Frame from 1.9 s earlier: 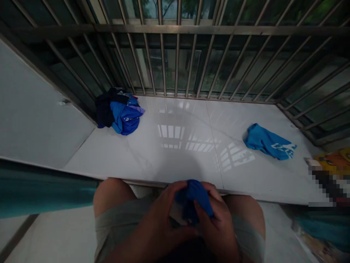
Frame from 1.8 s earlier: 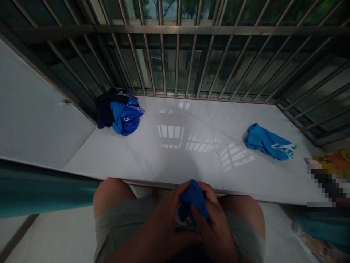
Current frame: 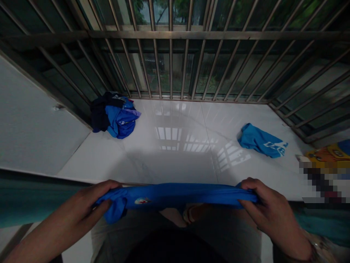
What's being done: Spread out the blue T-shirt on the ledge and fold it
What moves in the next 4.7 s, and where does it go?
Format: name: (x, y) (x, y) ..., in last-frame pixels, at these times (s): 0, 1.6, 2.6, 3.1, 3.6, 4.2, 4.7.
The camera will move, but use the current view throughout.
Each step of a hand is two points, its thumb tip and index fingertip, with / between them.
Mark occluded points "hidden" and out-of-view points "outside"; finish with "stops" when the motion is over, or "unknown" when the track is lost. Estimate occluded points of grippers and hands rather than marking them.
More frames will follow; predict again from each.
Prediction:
blue T-shirt with chest logos: (178, 195) (202, 140) (173, 159) (174, 161) stops
right hand: (239, 196)/(240, 193) (208, 185)/(206, 185) (203, 188)/(202, 179) (214, 153)/(218, 154) (228, 149)/(231, 154) (202, 163)/(200, 158) (212, 162)/(206, 158)

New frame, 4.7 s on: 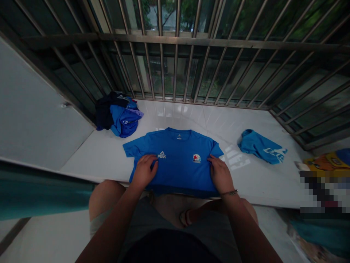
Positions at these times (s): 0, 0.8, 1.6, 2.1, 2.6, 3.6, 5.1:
blue T-shirt with chest logos: (177, 162) (179, 162) (178, 161) (179, 162) (188, 161) stops
left hand: (156, 161)/(158, 160) (146, 157)/(145, 156) (147, 184)/(148, 186) (140, 159)/(137, 160) (172, 172)/(175, 164) (153, 167)/(154, 166) (152, 169)/(154, 167)

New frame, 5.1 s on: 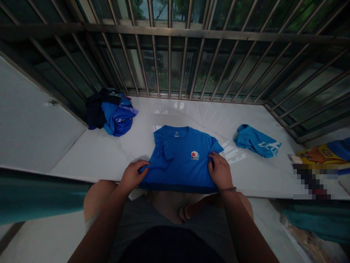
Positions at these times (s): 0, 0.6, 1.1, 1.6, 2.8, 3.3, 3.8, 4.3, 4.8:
left hand: (147, 168)/(150, 166) (148, 168)/(151, 166) (149, 169)/(151, 166) (147, 166)/(147, 165) (147, 166)/(148, 166) (147, 163)/(147, 164) (172, 146)/(171, 136) (163, 143)/(166, 143) (164, 144)/(167, 144)
right hand: (210, 160)/(207, 156) (210, 160)/(208, 156) (210, 161)/(207, 156) (210, 161)/(207, 156) (210, 161)/(208, 156) (209, 160)/(207, 157) (210, 160)/(208, 158) (200, 178)/(198, 177) (198, 175)/(198, 163)

